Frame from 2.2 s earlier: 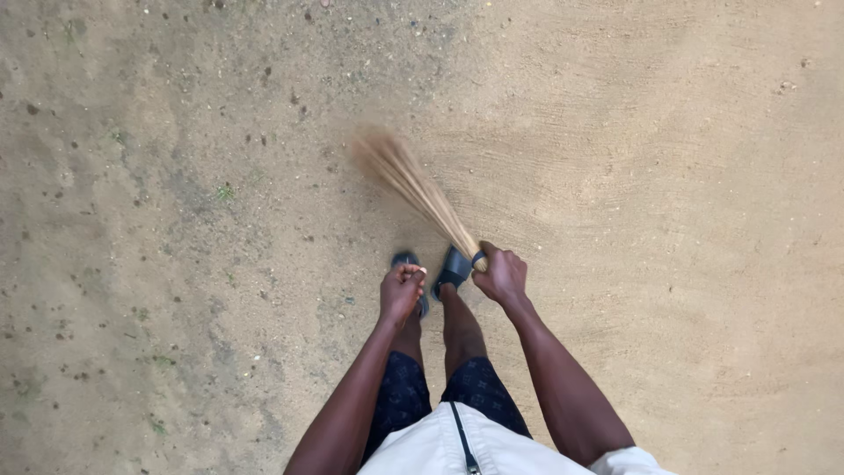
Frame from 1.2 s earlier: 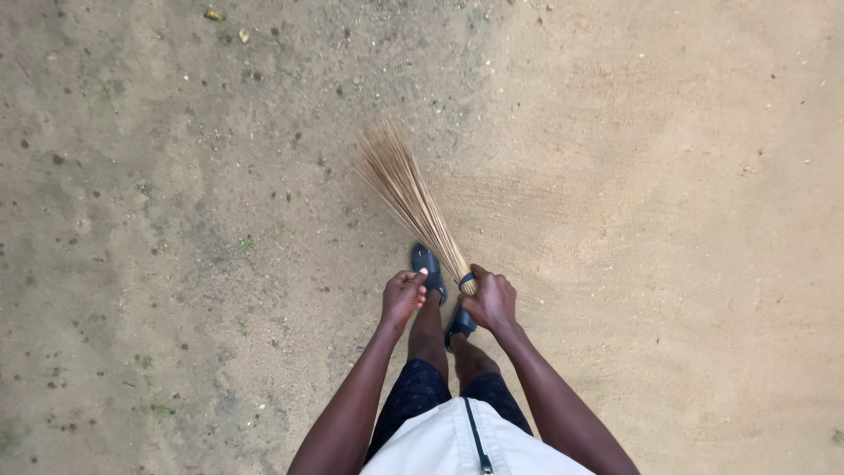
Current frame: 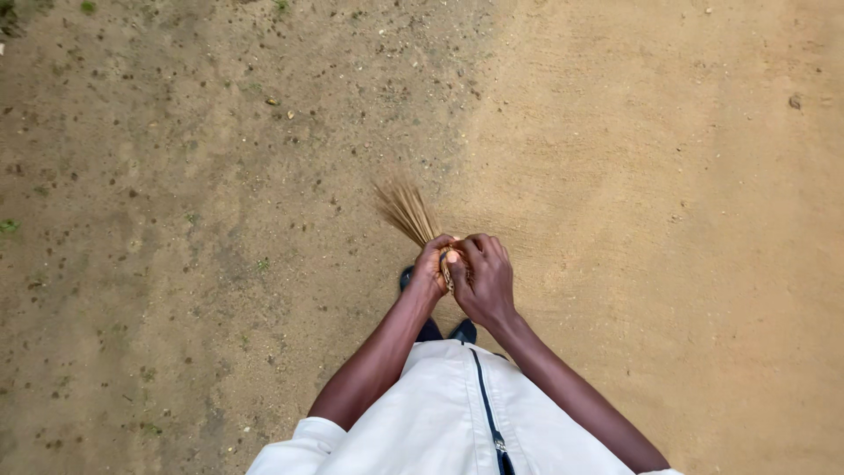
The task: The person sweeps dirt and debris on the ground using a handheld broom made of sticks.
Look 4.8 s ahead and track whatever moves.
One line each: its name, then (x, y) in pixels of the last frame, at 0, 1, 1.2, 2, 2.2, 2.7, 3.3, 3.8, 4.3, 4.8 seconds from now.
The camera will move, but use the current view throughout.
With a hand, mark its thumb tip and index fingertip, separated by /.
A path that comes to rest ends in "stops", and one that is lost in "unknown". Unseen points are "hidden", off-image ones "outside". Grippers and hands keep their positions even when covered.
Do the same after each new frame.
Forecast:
stick broom with dark blue binding: (423, 230) (453, 267) (450, 272) (473, 281) (468, 277) (467, 287) (478, 277) (473, 252) (490, 205) (500, 234)
left hand: (450, 237)/(459, 241) (475, 268)/(485, 276) (476, 272)/(480, 284) (500, 284)/(503, 293) (494, 283)/(496, 291) (493, 287)/(493, 303) (506, 282)/(507, 294) (502, 274)/(502, 272) (503, 274)/(497, 276) (453, 256)/(448, 262)
right hand: (451, 257)/(458, 246) (461, 312)/(478, 306) (463, 309)/(475, 318) (494, 325)/(505, 328) (490, 320)/(501, 333) (470, 326)/(485, 337) (481, 325)/(493, 328) (504, 308)/(511, 292) (494, 300)/(489, 297) (501, 287)/(515, 283)

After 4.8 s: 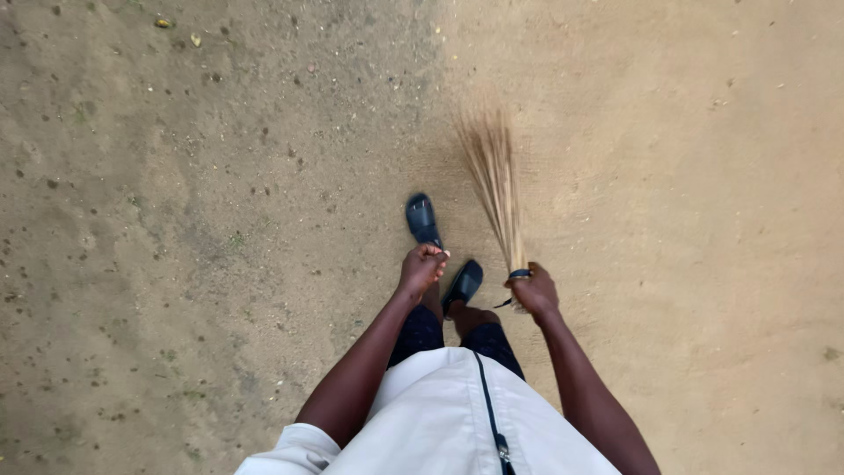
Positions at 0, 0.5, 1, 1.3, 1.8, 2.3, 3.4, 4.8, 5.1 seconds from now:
stick broom with dark blue binding: (502, 211) (477, 172) (498, 120) (487, 119) (487, 45) (432, 55) outside outside outside
left hand: (447, 253)/(443, 257) (416, 252)/(415, 255) (397, 225)/(398, 227) (402, 213)/(403, 214) (414, 165)/(414, 168) (424, 130)/(425, 134) outside/(414, 4) outside outside
right hand: (508, 283)/(524, 271) (464, 238)/(480, 224) (486, 204)/(514, 185) (477, 181)/(496, 169) (491, 142)/(518, 119) (463, 124)/(470, 100) (483, 16)/outside outside outside

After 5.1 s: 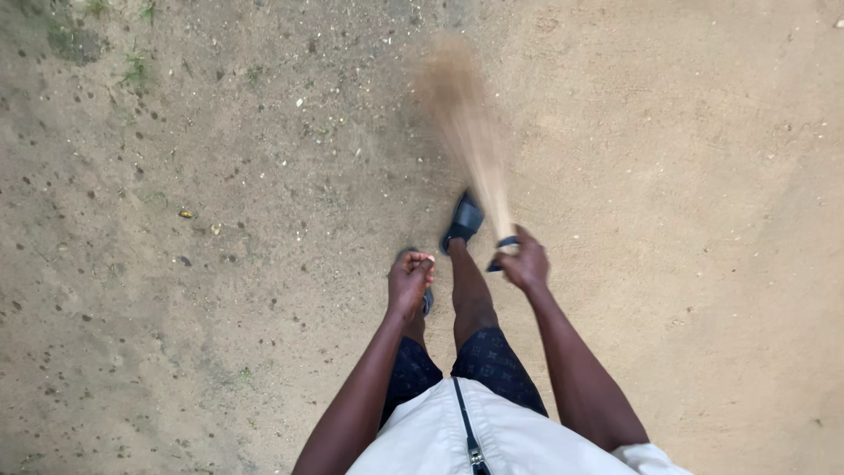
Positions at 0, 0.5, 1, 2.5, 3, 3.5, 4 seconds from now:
stick broom with dark blue binding: (480, 156) (447, 157) (595, 117) outside outside outside outside
left hand: (430, 258)/(430, 259) (433, 252)/(433, 253) (440, 203)/(439, 203) (402, 69)/(400, 74) (437, 16)/(435, 23) outside outside
right hand: (498, 258)/(517, 226) (472, 239)/(482, 210) (565, 207)/(585, 196) (518, 73)/(529, 34) (531, 23)/outside outside outside

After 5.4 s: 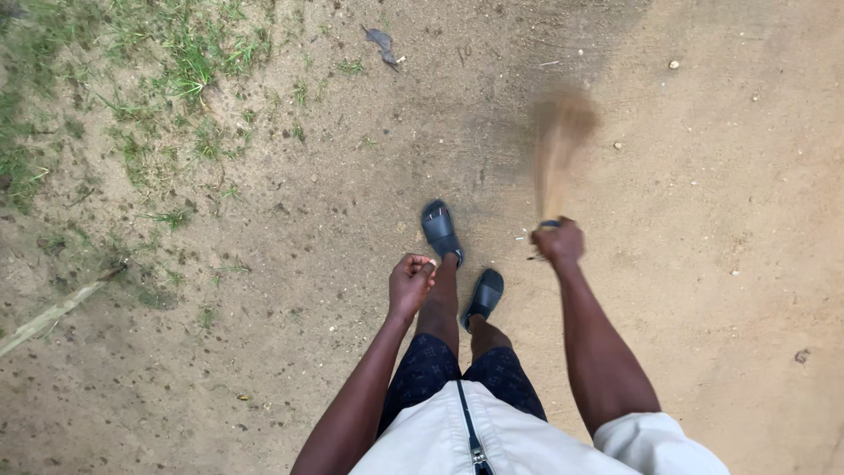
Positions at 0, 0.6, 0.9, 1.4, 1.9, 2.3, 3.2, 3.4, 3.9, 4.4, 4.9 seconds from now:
stick broom with dark blue binding: (555, 169) (600, 101) (542, 89) outside (491, 31) outside outside outside outside outside outside
left hand: (432, 263)/(430, 262) (432, 241)/(431, 243) (446, 217)/(445, 220) (499, 169)/(496, 172) (492, 149)/(492, 152) (513, 89)/(511, 93) outside outside outside outside outside
right hand: (536, 237)/(554, 226) (572, 205)/(594, 190) (535, 182)/(551, 164) (614, 128)/(636, 98) (555, 118)/(550, 89) (636, 68)/(653, 51) outside outside outside outside outside

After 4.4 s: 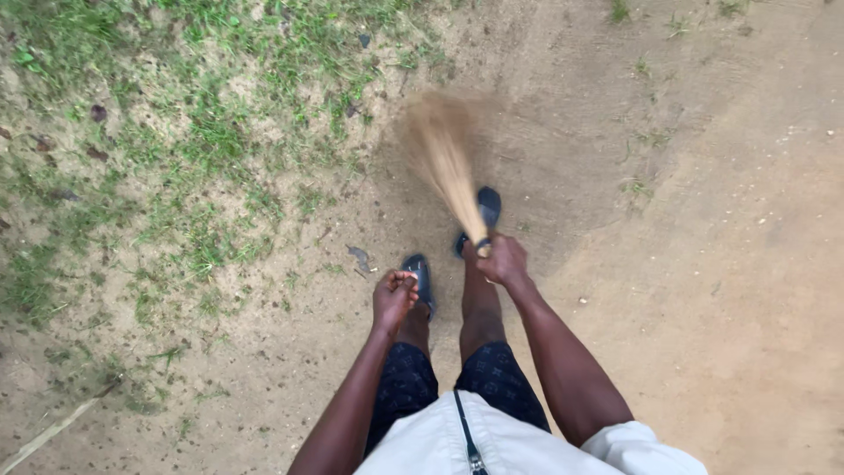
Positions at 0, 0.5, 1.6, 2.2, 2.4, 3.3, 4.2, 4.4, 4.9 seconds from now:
stick broom with dark blue binding: (455, 179) (642, 141) (563, 69) (645, 14) outside outside outside outside outside
left hand: (413, 276)/(414, 276) (464, 257)/(462, 258) (469, 166)/(466, 169) (434, 92)/(433, 96) (432, 87)/(431, 91) outside outside outside outside
right hand: (476, 255)/(485, 234) (595, 225)/(615, 219) (544, 153)/(556, 141) (583, 98)/(606, 96) (530, 75)/(549, 62) outside outside outside outside

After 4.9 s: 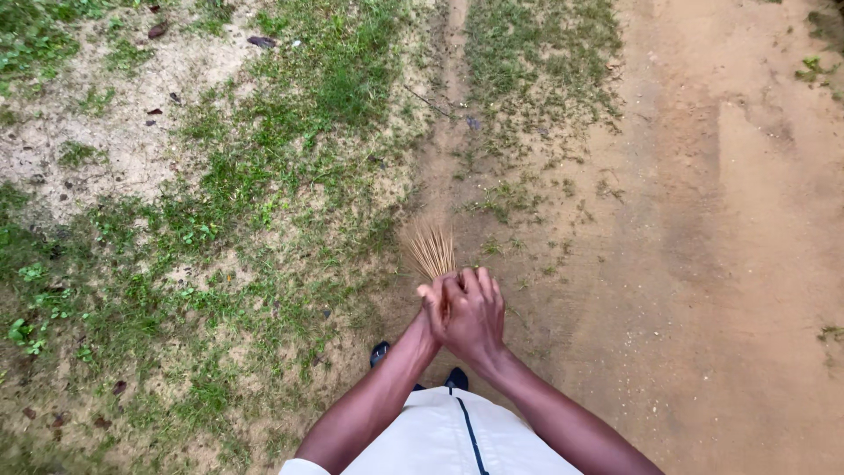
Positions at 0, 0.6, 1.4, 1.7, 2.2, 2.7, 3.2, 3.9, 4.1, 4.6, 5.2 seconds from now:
stick broom with dark blue binding: (439, 269) (445, 273) (445, 281) (445, 277) (445, 274) (452, 270) (452, 270) (434, 254) (416, 249) (395, 241) (429, 242)
left hand: (458, 270)/(467, 285) (467, 279)/(469, 291) (465, 282)/(466, 295) (462, 281)/(476, 287) (476, 281)/(471, 286) (482, 277)/(483, 285) (480, 282)/(488, 291) (465, 269)/(466, 284) (454, 260)/(451, 271) (423, 260)/(436, 267) (458, 261)/(455, 268)
right hand: (434, 292)/(446, 286) (443, 300)/(456, 305) (452, 304)/(461, 305) (450, 302)/(473, 297) (463, 318)/(472, 317) (476, 310)/(484, 314) (473, 310)/(483, 319) (442, 304)/(457, 308) (416, 298)/(437, 299) (392, 273)/(411, 279) (426, 282)/(440, 286)

